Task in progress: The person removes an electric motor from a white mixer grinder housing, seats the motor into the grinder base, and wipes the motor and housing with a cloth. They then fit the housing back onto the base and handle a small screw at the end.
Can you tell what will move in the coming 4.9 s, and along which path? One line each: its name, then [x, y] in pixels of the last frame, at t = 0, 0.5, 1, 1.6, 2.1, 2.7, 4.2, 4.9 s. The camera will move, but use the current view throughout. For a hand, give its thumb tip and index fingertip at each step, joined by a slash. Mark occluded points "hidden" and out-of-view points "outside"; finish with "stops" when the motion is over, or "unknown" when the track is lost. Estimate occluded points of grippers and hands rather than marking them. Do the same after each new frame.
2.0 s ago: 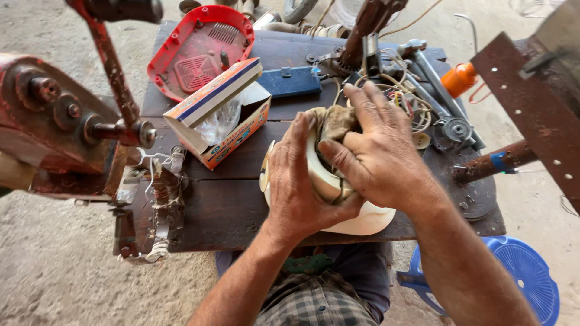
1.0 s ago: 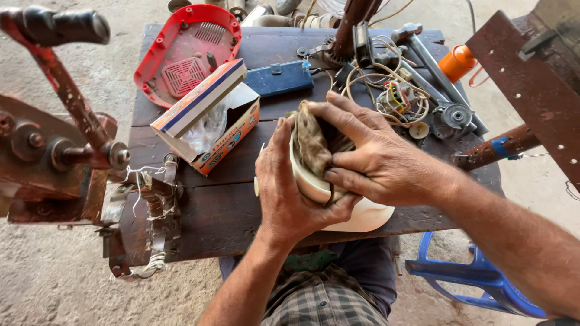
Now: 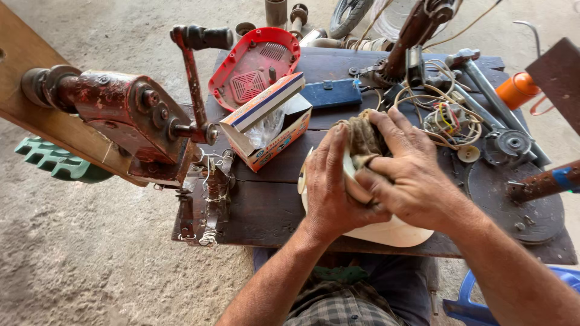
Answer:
dirty olive-brown cloth: [362, 138] [445, 93] [411, 106] [395, 134] [411, 144] [420, 170] [470, 120] [385, 122]
white grinder top housing: [355, 177] [385, 167] [400, 167] [411, 169] [410, 169] [390, 165] [386, 166] [425, 141]
left hand: [390, 195]/[340, 129] [396, 200]/[338, 131] [398, 206]/[342, 136] [402, 208]/[341, 139] [400, 202]/[368, 158] [363, 178]/[359, 162] [364, 178]/[360, 156] [376, 206]/[342, 137]
right hand: [358, 185]/[364, 171] [503, 37]/[496, 32] [448, 70]/[453, 63] [407, 200]/[410, 183] [415, 172]/[421, 162] [354, 232]/[369, 238] [497, 91]/[513, 88] [428, 155]/[428, 151]

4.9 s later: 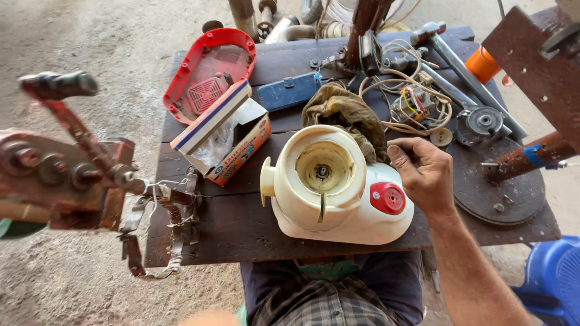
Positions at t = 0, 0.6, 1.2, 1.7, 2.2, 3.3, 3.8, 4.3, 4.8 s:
white grinder top housing: [321, 174] [325, 177] [324, 204] [332, 262] [308, 253] [320, 304] [315, 293] [324, 234] [330, 228]
white mixer grinder base with red dial: [355, 210] [358, 221] [367, 225] [355, 206] [348, 205] [363, 227] [360, 214] [363, 182] [379, 177]
left hand: [278, 253]/[207, 192] [330, 185]/[296, 125] [318, 216]/[289, 159] [341, 311]/[285, 227] [259, 256]/[258, 248] outside/[271, 304] [324, 319]/outside [330, 247]/[284, 245] [340, 256]/[302, 233]
right hand: [389, 150]/[390, 145] [347, 164]/[346, 159] [328, 156]/[331, 157] [318, 161]/[338, 169] [312, 170]/[336, 173] [341, 183]/[350, 200] [356, 174]/[381, 184] [385, 157]/[417, 163] [403, 165]/[432, 176]

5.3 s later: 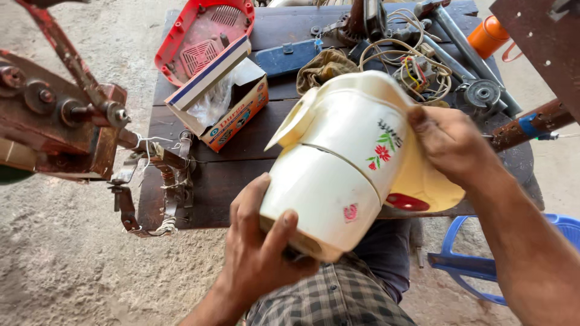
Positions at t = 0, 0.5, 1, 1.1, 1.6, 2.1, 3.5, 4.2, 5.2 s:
white grinder top housing: [319, 204] [331, 140] [347, 121] [348, 120] [328, 125] [394, 84] [440, 102] [412, 102] [325, 126]
white mixer grinder base with red dial: [372, 136] [367, 192] [351, 192] stops
electric motor with metal shaft: hidden hidden hidden hidden hidden [319, 138] [336, 137] [333, 141] hidden
left hand: [316, 247]/[289, 210] [344, 194]/[313, 83] [362, 173]/[333, 72] [374, 171]/[334, 59] [241, 115]/[251, 86] [264, 125]/[265, 105] [347, 149]/[337, 116] [352, 169]/[340, 106] [280, 156]/[279, 112]
right hand: [413, 112]/[405, 134] [340, 135]/[336, 141] [378, 87]/[380, 88] [391, 107]/[412, 71] [316, 169]/[342, 84] [394, 158]/[444, 61] [454, 157]/[506, 65] [426, 154]/[491, 63] [319, 173]/[347, 93]

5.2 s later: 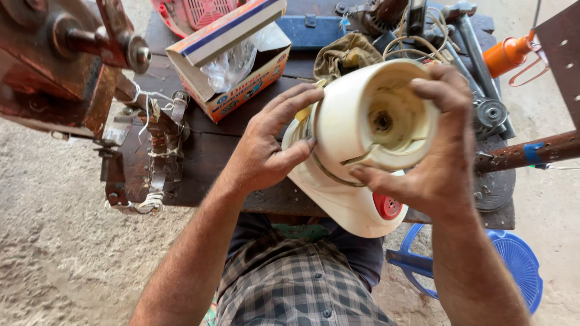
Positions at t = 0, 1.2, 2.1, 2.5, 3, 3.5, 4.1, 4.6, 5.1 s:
white grinder top housing: [379, 122] [360, 122] [367, 129] [368, 126] [362, 128] [362, 131] [352, 160] [274, 196] [299, 207]
white mixer grinder base with red dial: [349, 192] [349, 192] [349, 192] [349, 192] [356, 190] [354, 189] [359, 212] [362, 204] [362, 202]
left hand: [306, 144]/[318, 94] [308, 120]/[326, 86] [362, 107]/[362, 68] [350, 108]/[361, 71] [348, 113]/[351, 75] [344, 112]/[348, 75] [322, 146]/[336, 100] [230, 195]/[233, 136] [289, 302]/[233, 144]
right hand: [355, 172]/[419, 90] [349, 166]/[381, 77] [393, 95]/[394, 37] [470, 62]/[442, 32] [385, 150]/[387, 151] [379, 137]/[376, 142] [374, 137]/[356, 154] [373, 159]/[350, 148] [369, 167]/[346, 148]

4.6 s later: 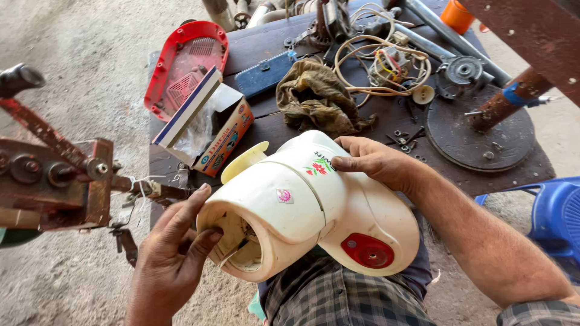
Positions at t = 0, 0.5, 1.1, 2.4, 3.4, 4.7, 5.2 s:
white grinder top housing: [258, 222] [259, 227] [244, 245] [279, 239] [317, 180] hidden hidden
white mixer grinder base with red dial: [344, 204] [343, 201] [324, 199] [365, 169] [380, 135] [343, 149] [335, 144]
left hand: [219, 232]/[207, 186] [260, 309]/[197, 194] [262, 293]/[190, 219] [305, 289]/[227, 229] [335, 221]/[287, 159] [226, 222]/[210, 191] [232, 168]/[242, 150]
right hand: [334, 161]/[321, 157] [329, 170]/[316, 158] [329, 196]/[320, 174] [412, 200]/[403, 157] [405, 157]/[404, 119] [347, 235]/[332, 217] [350, 215]/[343, 213]

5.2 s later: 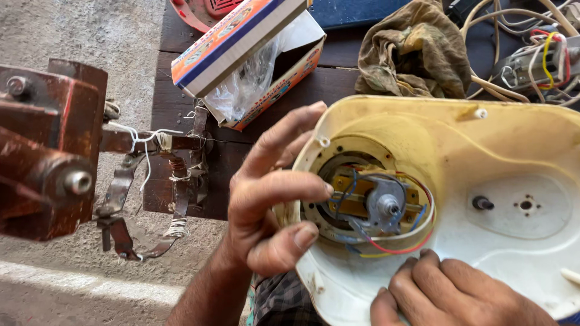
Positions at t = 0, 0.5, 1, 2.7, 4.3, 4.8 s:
white mixer grinder base with red dial: [444, 199] [443, 185] [455, 218] [454, 232] hidden hidden
electric motor with metal shaft: [379, 203] [374, 198] [386, 220] [422, 261] hidden hidden
left hand: [307, 231]/[323, 191] [301, 229]/[315, 186] [300, 243]/[307, 189] outside outside [278, 298]/[281, 287]
right hand: [412, 282]/[408, 282] [411, 272]/[405, 270] outside [496, 273]/[509, 274] outside [450, 315]/[454, 310]

